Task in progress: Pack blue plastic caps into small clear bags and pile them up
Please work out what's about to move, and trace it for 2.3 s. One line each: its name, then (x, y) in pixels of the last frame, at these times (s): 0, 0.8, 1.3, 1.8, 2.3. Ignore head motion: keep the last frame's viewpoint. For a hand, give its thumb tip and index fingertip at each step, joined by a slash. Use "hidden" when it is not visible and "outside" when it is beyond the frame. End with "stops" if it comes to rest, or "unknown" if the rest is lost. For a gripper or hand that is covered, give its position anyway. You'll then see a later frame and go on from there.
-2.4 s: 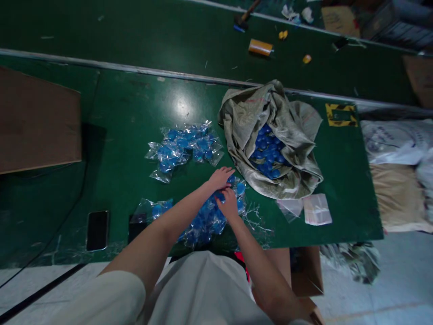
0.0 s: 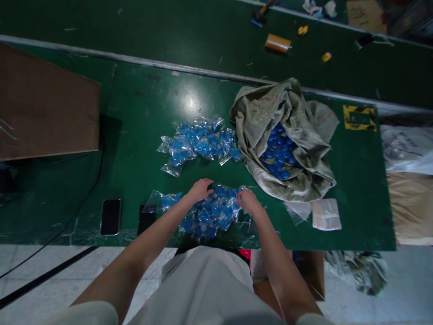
left hand: (213, 189)/(213, 181) (209, 175)/(199, 160) (213, 195)/(208, 192) (222, 201)/(221, 194) (215, 215)/(216, 207)
right hand: (236, 201)/(236, 199) (242, 192)/(243, 187) (230, 194)/(235, 190) (233, 211)/(228, 197) (232, 180)/(237, 165)

